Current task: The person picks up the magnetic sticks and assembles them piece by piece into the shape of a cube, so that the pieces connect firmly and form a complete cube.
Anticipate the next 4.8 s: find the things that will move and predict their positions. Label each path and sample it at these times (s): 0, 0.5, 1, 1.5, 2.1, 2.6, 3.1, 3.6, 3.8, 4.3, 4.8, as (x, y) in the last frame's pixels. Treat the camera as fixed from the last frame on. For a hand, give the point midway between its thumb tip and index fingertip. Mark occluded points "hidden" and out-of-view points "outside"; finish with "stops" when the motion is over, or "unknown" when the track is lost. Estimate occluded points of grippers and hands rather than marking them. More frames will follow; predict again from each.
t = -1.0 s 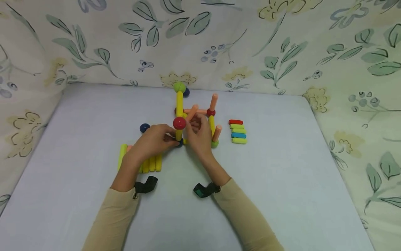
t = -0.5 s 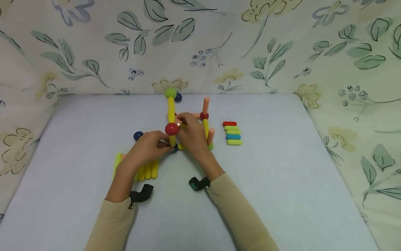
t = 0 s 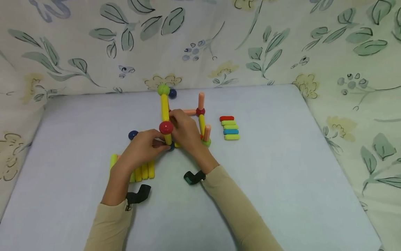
short lime magnetic stick: (232, 137) (232, 137) (232, 137) (230, 139) (186, 133) (174, 121) (170, 122) (169, 121) (168, 116) (166, 118) (166, 120)
left hand: (168, 146) (168, 145) (168, 145) (170, 145) (170, 144) (170, 144) (165, 140) (165, 136) stops
right hand: (166, 119) (171, 119) (198, 149) (229, 143) (186, 134) (173, 120) (171, 120) (168, 118) (167, 113) (166, 117) (166, 118)

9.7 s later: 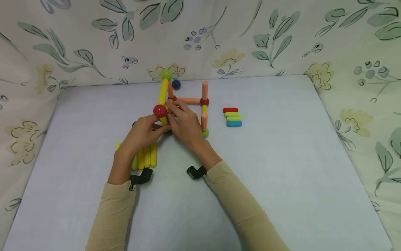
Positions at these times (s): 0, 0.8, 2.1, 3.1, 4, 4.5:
left hand: (168, 124) (167, 125) (167, 127) (168, 127) (167, 133) (164, 134)
right hand: (165, 108) (165, 109) (164, 110) (166, 109) (205, 101) (158, 156)

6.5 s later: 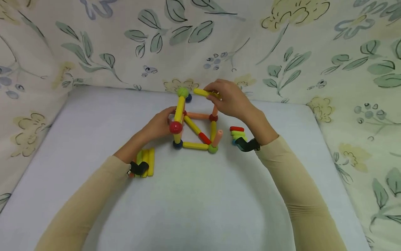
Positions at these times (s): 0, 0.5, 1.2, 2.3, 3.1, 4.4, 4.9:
dark blue magnetic ball: (189, 98) (189, 98) (189, 98) hidden (219, 97) stops
left hand: (180, 118) (178, 116) (191, 93) (193, 96) (191, 94) (180, 87) (174, 138)
right hand: (205, 96) (199, 97) (205, 81) (203, 97) (218, 97) (227, 122) (223, 133)

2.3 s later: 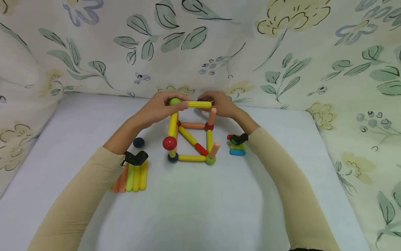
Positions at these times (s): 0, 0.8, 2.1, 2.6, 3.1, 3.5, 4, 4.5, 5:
dark blue magnetic ball: (138, 142) (138, 142) (138, 142) (138, 142) (138, 142) (138, 142) (137, 142) (138, 148) (170, 170)
left hand: (187, 103) (185, 102) (173, 94) (167, 148) (175, 155) (172, 156) (122, 146) (119, 151) (144, 150)
right hand: (199, 103) (214, 104) (223, 131) (219, 144) (183, 178) (171, 183) (134, 152) (133, 150) (165, 175)

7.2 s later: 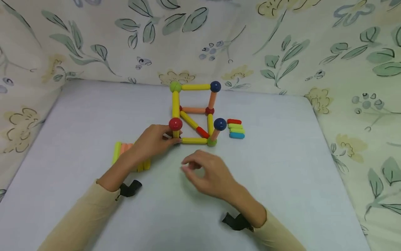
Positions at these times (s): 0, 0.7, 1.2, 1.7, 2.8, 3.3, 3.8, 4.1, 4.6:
long yellow magnetic stick: (147, 165) (155, 154) (184, 170) (236, 92) (219, 103) stops
long yellow magnetic stick: (140, 167) (140, 167) (140, 167) (140, 167) (140, 167) (140, 167) (140, 167) (139, 161) (148, 173)
right hand: (182, 166) (151, 172) (181, 172) (233, 92) (218, 99) (229, 109) (153, 172) (152, 170) (167, 176)

